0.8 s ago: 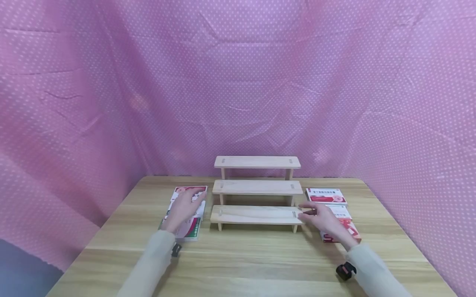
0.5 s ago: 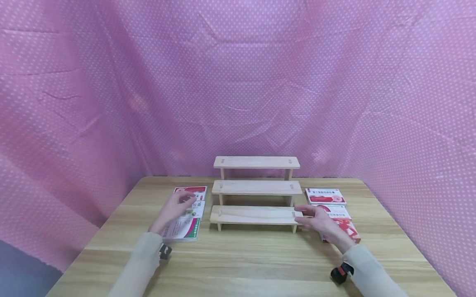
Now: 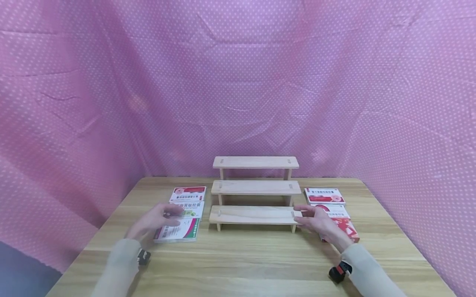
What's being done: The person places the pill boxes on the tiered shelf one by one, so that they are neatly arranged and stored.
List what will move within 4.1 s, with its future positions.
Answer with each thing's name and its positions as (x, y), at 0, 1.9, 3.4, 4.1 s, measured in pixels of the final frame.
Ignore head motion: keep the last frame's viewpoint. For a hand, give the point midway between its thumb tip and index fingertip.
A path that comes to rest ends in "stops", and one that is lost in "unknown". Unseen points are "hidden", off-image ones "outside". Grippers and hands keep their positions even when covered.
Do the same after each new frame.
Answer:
white pill box with magenta and green stripe: (178, 229) (178, 223) (219, 165) (244, 155)
left hand: (178, 217) (165, 224) (203, 173) (229, 163)

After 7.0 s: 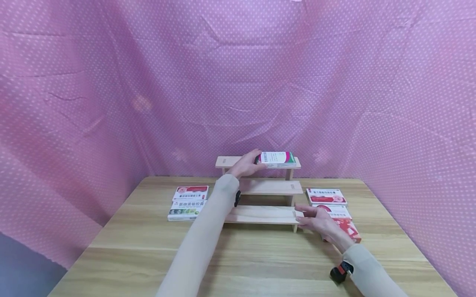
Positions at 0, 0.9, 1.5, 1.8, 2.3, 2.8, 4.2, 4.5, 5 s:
white pill box with green picture: (187, 211) (187, 211) (187, 211) (187, 211) (187, 211) (187, 211) (194, 220) (194, 214) (197, 199)
left hand: (262, 159) (242, 163) (218, 171) (209, 182) (193, 198) (185, 208) (180, 219) (179, 214) (180, 201)

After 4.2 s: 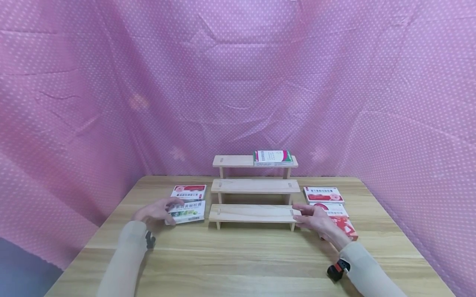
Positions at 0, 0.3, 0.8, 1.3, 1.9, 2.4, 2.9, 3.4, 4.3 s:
white pill box with green picture: (185, 212) (185, 206) (188, 191) (196, 173) (212, 161) (225, 154) (233, 157) stops
left hand: (176, 213) (176, 208) (177, 196) (184, 181) (200, 168) (213, 160) (220, 157) stops

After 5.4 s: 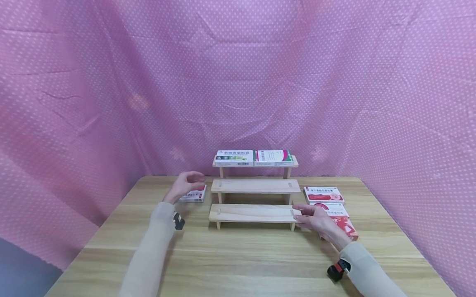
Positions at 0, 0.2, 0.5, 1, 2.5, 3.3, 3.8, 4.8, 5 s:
white pill box with red band: (191, 195) (191, 195) (191, 195) (190, 193) (193, 185) (210, 184) (221, 182) (234, 183) (234, 183)
left hand: (200, 180) (194, 185) (185, 189) (186, 196) (183, 189) (198, 189) (209, 186) (219, 183) (218, 183)

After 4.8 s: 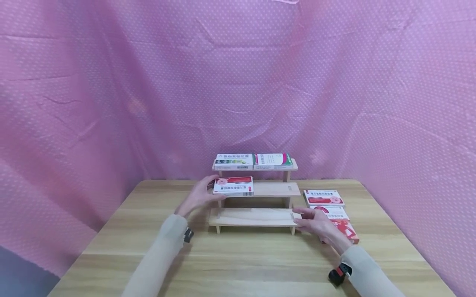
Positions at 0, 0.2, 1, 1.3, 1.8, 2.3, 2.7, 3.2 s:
red pill box: (344, 231) (344, 231) (344, 231) (344, 231) (344, 231) (344, 231) (344, 231) (334, 231)
left hand: (218, 186) (218, 186) (217, 186) (217, 186) (216, 186) (208, 193) (208, 207) (209, 213)
right hand: (290, 214) (290, 215) (290, 215) (289, 215) (291, 215) (309, 214) (331, 218) (340, 228)

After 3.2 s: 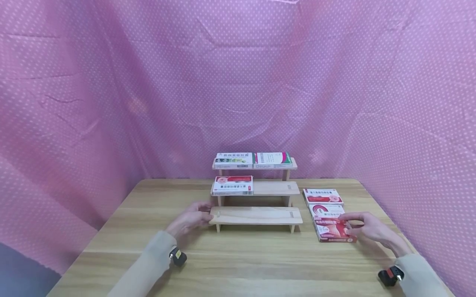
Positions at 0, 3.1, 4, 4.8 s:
red pill box: (333, 229) (290, 189) (275, 186) (273, 185)
right hand: (339, 226) (297, 192) (282, 186) (280, 186)

